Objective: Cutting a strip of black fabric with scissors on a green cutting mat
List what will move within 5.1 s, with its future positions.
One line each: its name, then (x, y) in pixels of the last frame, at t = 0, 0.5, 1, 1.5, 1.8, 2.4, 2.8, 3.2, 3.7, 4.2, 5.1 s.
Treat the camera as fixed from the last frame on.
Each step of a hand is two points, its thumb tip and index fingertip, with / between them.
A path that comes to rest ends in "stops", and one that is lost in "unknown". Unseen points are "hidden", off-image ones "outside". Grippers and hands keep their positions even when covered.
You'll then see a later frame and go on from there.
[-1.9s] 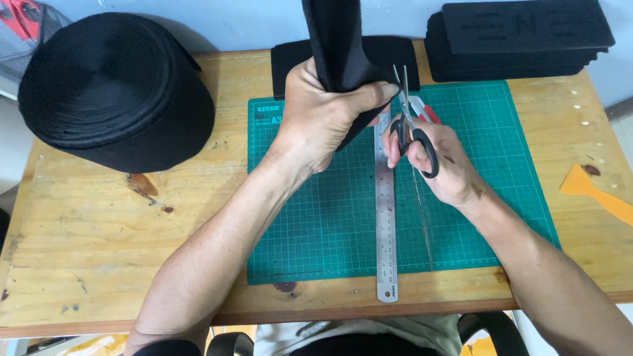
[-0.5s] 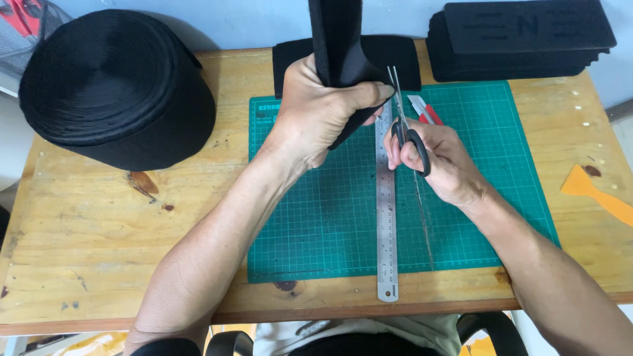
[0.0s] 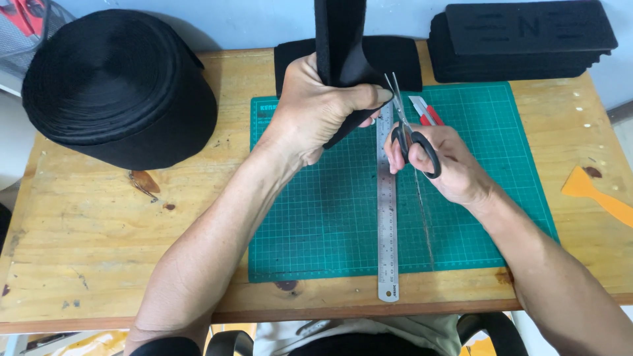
black fabric strip: (342, 45) (332, 44) (290, 42) (324, 63) (313, 68) (375, 65) (317, 65) (288, 48) (299, 54) (393, 70) (382, 166)
black-handled scissors: (405, 124) (416, 110) (450, 94) (502, 61) (465, 80) (535, 56) (487, 67) (437, 95) (431, 95) (542, 57) (439, 92)
left hand: (390, 100)/(353, 92) (387, 77)/(364, 84) (380, 54)/(355, 48) (412, 98)/(399, 95) (411, 98)/(400, 100) (365, 54)/(345, 40) (411, 91)/(385, 71) (399, 70)/(372, 49) (401, 78)/(376, 63) (432, 152)/(428, 118) (402, 94)/(408, 89)
right hand: (412, 153)/(401, 171) (415, 140)/(406, 162) (431, 129)/(408, 127) (452, 92)/(486, 76) (421, 113)/(454, 90) (483, 72)/(519, 62) (454, 94)/(465, 86) (425, 129)/(410, 138) (418, 125)/(407, 140) (498, 78)/(476, 68) (407, 122)/(434, 96)

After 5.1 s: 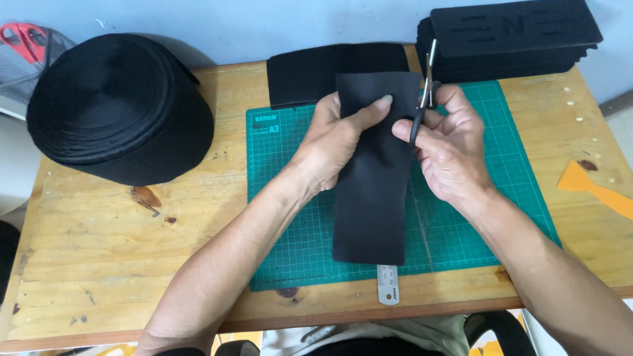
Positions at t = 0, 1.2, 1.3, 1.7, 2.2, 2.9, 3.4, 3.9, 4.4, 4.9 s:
black-handled scissors: (425, 96) (404, 117) stops
left hand: (388, 101)/(395, 95) (384, 86)/(372, 89) (387, 88)/(378, 95) (390, 92)/(381, 95) (388, 90)/(381, 82) (388, 90)/(379, 99) (386, 92)/(375, 92) (386, 93)/(371, 101) stops
right hand: (396, 126)/(421, 99) (398, 146)/(383, 149) (399, 143)/(388, 153) (401, 145)/(383, 147) (397, 144)/(396, 158) (401, 145)/(388, 147) (396, 147)/(381, 144) (397, 149)/(383, 146) (394, 151)/(383, 150) (391, 144)/(382, 148)

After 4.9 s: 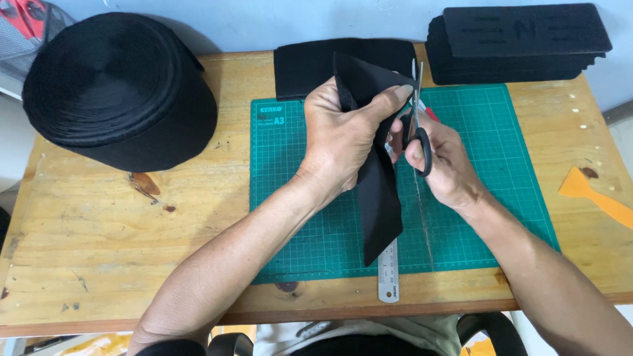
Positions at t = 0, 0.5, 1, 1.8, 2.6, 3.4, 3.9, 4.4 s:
black fabric strip: (376, 163) (369, 166) (364, 164) (347, 162) (332, 161) (322, 157) stops
black-handled scissors: (416, 116) (415, 118) (414, 119) (410, 123) (406, 128) (400, 132) stops
left hand: (406, 86)/(383, 95) (405, 87)/(384, 95) (407, 89)/(389, 96) (400, 94)/(386, 96) (393, 99)/(384, 93) (384, 105)/(368, 104) (382, 106)/(367, 102) (381, 107)/(363, 105)
right hand: (402, 142)/(391, 145) (412, 147)/(386, 141) (410, 149)/(384, 140) (410, 151)/(397, 163) (408, 162)/(396, 167) (405, 161)/(400, 175) (402, 162)/(406, 177) (397, 162)/(402, 178)

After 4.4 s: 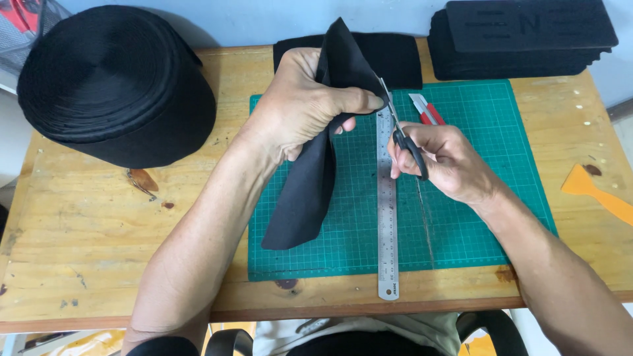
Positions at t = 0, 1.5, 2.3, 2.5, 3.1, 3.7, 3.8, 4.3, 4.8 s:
black fabric strip: (316, 153) (361, 152) (359, 153) (359, 152) (357, 149) (349, 149) (349, 149) (345, 144) (348, 162)
black-handled scissors: (399, 128) (424, 113) (421, 113) (420, 113) (416, 113) (416, 116) (415, 115) (414, 114) (423, 107)
left hand: (383, 101)/(364, 99) (412, 76)/(393, 90) (408, 77)/(392, 90) (407, 75)/(388, 86) (403, 75)/(385, 86) (402, 75)/(381, 85) (402, 75)/(381, 85) (396, 71)/(379, 79) (422, 102)/(364, 73)
right hand: (398, 157)/(403, 174) (434, 147)/(409, 155) (427, 150)/(406, 155) (424, 148)/(405, 153) (415, 149)/(407, 159) (420, 152)/(409, 160) (418, 150)/(410, 163) (407, 142)/(419, 161) (399, 133)/(447, 108)

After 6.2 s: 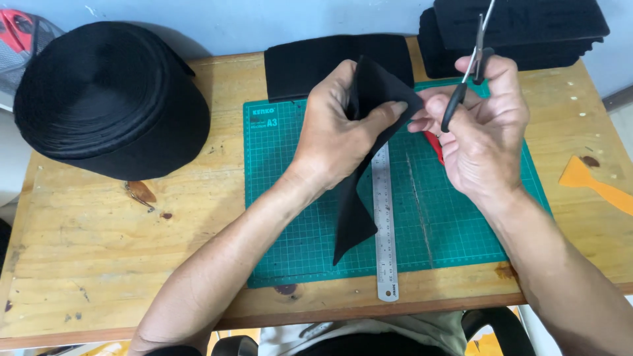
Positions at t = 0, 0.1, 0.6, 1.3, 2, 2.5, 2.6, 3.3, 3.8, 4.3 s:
black fabric strip: (358, 173) (357, 175) (346, 150) (347, 156) (345, 155) (344, 155) (343, 155) (335, 156) (332, 154) (325, 154)
black-handled scissors: (474, 61) (457, 70) (449, 74) (405, 112) (402, 111) (401, 113) (400, 112) (398, 116) stops
left hand: (401, 104)/(385, 94) (410, 112)/(390, 102) (379, 71)/(362, 59) (387, 83)/(369, 69) (385, 83)/(366, 68) (385, 85)/(366, 70) (384, 85)/(367, 68) (380, 88)/(363, 71) (378, 88)/(360, 72) (376, 94)/(361, 74)
right hand: (430, 102)/(459, 71) (421, 107)/(456, 80) (441, 101)/(426, 122) (410, 146)/(395, 154) (404, 145)/(395, 160) (405, 145)/(396, 160) (405, 146)/(397, 162) (405, 148)/(401, 166) (401, 146)/(402, 165) (406, 152)/(402, 170)

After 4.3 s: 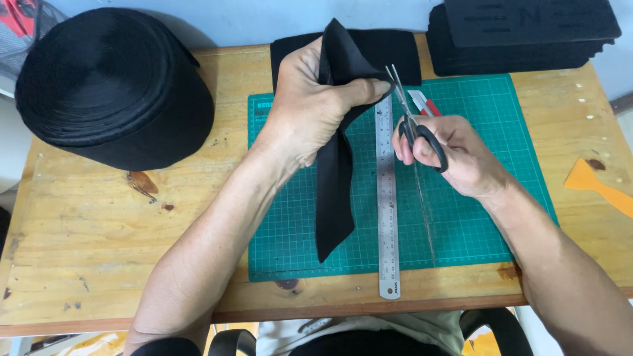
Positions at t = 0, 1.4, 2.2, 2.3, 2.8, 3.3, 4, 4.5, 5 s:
black fabric strip: (334, 148) (314, 170) (354, 167) (344, 158) (357, 139) (383, 180) (387, 160) (390, 166) (390, 165)
black-handled scissors: (409, 117) (399, 103) (442, 77) (440, 73) (524, 44) (463, 69) (423, 102) (417, 106) (418, 107)
left hand: (388, 88)/(374, 67) (372, 62)/(369, 65) (389, 109)/(378, 77) (384, 100)/(374, 70) (378, 68)/(370, 56) (429, 115)/(410, 94) (402, 70)/(386, 54) stops
right hand: (416, 148)/(411, 166) (402, 129)/(436, 104) (419, 113)/(453, 79) (418, 108)/(450, 84) (480, 68)/(521, 48) (435, 100)/(463, 81) (414, 129)/(407, 135) (409, 129)/(389, 125) (412, 134)/(384, 114)

